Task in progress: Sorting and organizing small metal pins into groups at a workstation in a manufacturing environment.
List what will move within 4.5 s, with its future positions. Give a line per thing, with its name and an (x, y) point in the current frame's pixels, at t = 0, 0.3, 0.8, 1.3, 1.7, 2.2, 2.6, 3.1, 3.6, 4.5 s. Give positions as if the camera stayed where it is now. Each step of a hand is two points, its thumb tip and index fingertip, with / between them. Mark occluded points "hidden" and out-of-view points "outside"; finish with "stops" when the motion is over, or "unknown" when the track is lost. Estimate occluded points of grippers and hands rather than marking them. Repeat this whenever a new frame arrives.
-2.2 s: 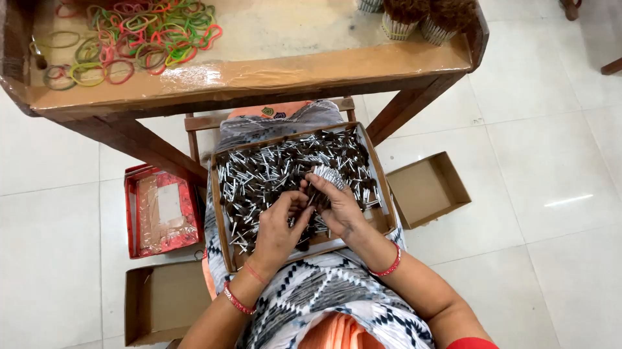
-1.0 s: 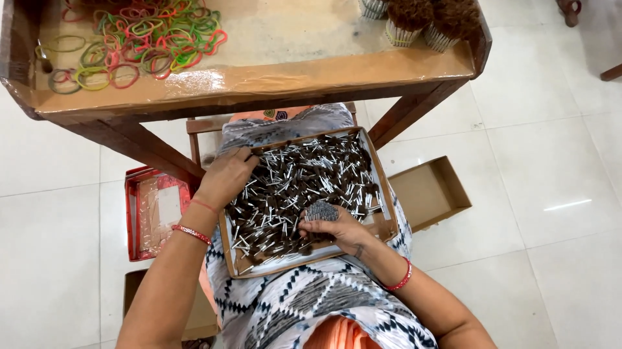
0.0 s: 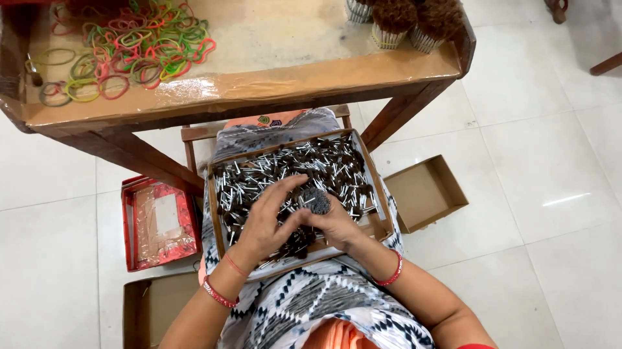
bundle of metal pins with brown bristle tips: (313, 202) (316, 206) (314, 202) (315, 200) (323, 189) (323, 187) (327, 190) (325, 216) (321, 208) (320, 210)
left hand: (311, 220)/(307, 180) (309, 206)/(312, 196) (314, 221)/(302, 168) (321, 231)/(321, 179) (316, 214)/(299, 180) (299, 201)/(294, 197) (313, 211)/(301, 198) (321, 240)/(330, 206) (232, 214)/(221, 204) (270, 208)/(263, 204)
right hand: (302, 212)/(301, 201) (302, 219)/(302, 205) (306, 208)/(302, 195) (306, 202)/(302, 192) (318, 182)/(312, 183) (325, 179)/(314, 172) (323, 182)/(313, 184) (311, 224)/(306, 209) (311, 212)/(309, 209) (310, 213)/(307, 211)

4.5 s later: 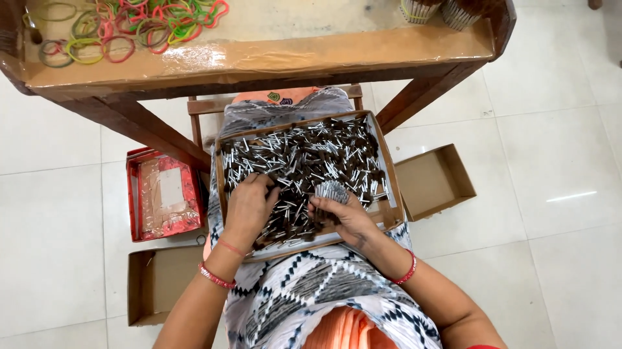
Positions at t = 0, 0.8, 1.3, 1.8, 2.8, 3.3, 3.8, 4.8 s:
bundle of metal pins with brown bristle tips: (329, 198) (321, 195) (328, 188) (321, 193) (321, 200) (325, 218) (344, 194) (329, 189)
left hand: (279, 193)/(271, 188) (297, 216)/(303, 199) (300, 207)/(298, 199) (299, 197)/(302, 182) (325, 232)/(326, 172) (336, 250)/(339, 206) (297, 166)/(289, 159) (302, 182)/(303, 174)
right hand: (319, 200)/(316, 198) (315, 193)/(311, 191) (319, 189)/(315, 184) (309, 203)/(306, 191) (307, 212)/(301, 197) (314, 228)/(306, 212) (335, 192)/(333, 189) (321, 189)/(316, 183)

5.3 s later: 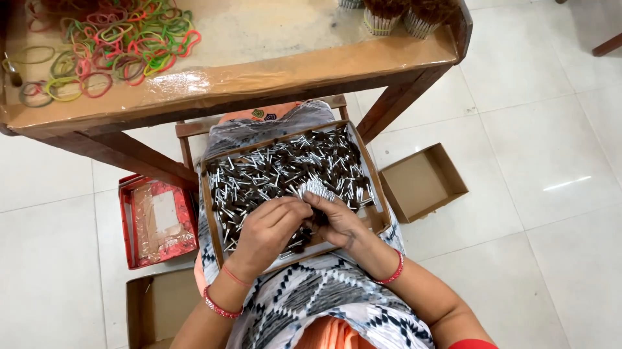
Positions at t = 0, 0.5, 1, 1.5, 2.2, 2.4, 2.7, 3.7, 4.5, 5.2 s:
bundle of metal pins with brown bristle tips: (317, 199) (313, 197) (320, 191) (313, 200) (314, 197) (317, 199) (318, 210) (329, 182) (336, 200) (323, 201)
left hand: (300, 216)/(304, 207) (294, 192)/(291, 187) (295, 205)/(289, 198) (290, 193)/(285, 173) (291, 209)/(292, 199) (315, 231)/(307, 198) (323, 233)/(330, 183) (288, 195)/(281, 189) (286, 201)/(289, 192) (316, 226)/(309, 186)
right hand: (311, 195)/(304, 198) (303, 204)/(300, 193) (314, 193)/(311, 186) (302, 212)/(300, 192) (312, 198)/(305, 196) (310, 205)/(303, 195) (304, 218)/(298, 203) (320, 181)/(314, 175) (327, 203)/(325, 200) (314, 210)/(310, 199)

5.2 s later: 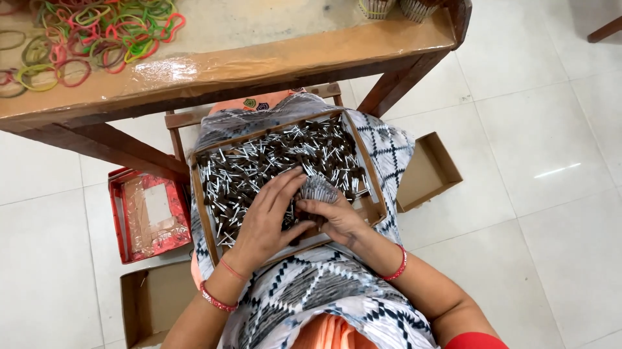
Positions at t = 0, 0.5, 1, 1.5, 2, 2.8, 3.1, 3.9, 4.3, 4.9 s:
bundle of metal pins with brown bristle tips: (316, 195) (330, 181) (327, 195) (323, 198) (348, 189) (343, 188) (345, 187) (326, 184) (321, 191) (322, 180)
left hand: (309, 221)/(300, 180) (307, 210)/(301, 202) (278, 175)/(274, 166) (301, 195)/(303, 188) (301, 168)/(306, 164) (306, 159)/(319, 148) (308, 169)/(312, 157) (317, 210)/(320, 167) (326, 220)/(318, 155) (325, 205)/(312, 155)
right hand: (306, 204)/(302, 192) (324, 177)/(316, 174) (317, 199)/(314, 196) (320, 193)/(312, 194) (340, 193)/(341, 184) (334, 192)/(337, 180) (338, 188)/(335, 182) (316, 193)/(314, 178) (311, 200)/(307, 185) (317, 176)/(309, 176)

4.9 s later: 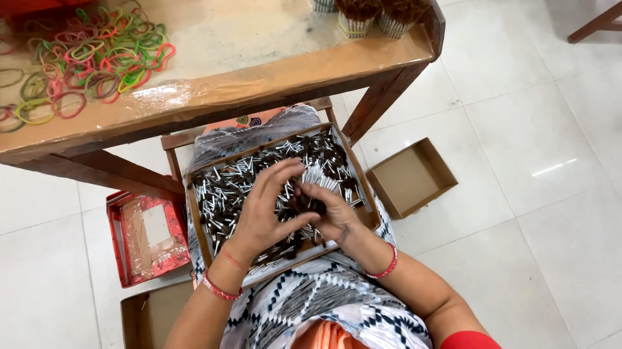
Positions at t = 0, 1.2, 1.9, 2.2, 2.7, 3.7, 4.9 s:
bundle of metal pins with brown bristle tips: (315, 190) (308, 202) (310, 231) (300, 222) (322, 200) (325, 198) (308, 199)
left hand: (316, 214)/(299, 167) (303, 226)/(309, 181) (312, 253)/(322, 218) (301, 234)/(306, 199) (252, 177)/(246, 170) (260, 185)/(269, 176) (288, 201)/(298, 177)
right hand: (309, 186)/(302, 186) (297, 214)/(292, 196) (297, 244)/(287, 224) (295, 236)/(290, 225) (312, 203)/(307, 202) (317, 201)/(315, 197) (302, 206)/(298, 193)

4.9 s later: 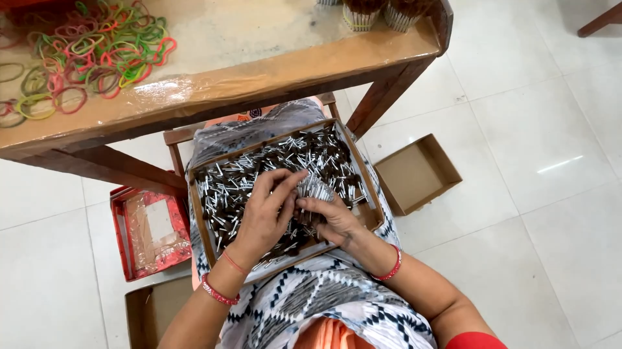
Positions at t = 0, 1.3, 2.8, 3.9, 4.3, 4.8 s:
bundle of metal pins with brown bristle tips: (312, 195) (318, 180) (316, 224) (323, 187) (331, 189) (318, 194)
left hand: (291, 196)/(302, 172) (293, 199)/(288, 195) (319, 247)/(329, 211) (301, 193)/(303, 178) (282, 167)/(290, 162) (295, 213)/(308, 197)
right hand: (305, 202)/(302, 188) (314, 184)/(306, 176) (302, 235)/(293, 215) (316, 187)/(310, 184) (322, 191)/(319, 188) (315, 191)/(310, 193)

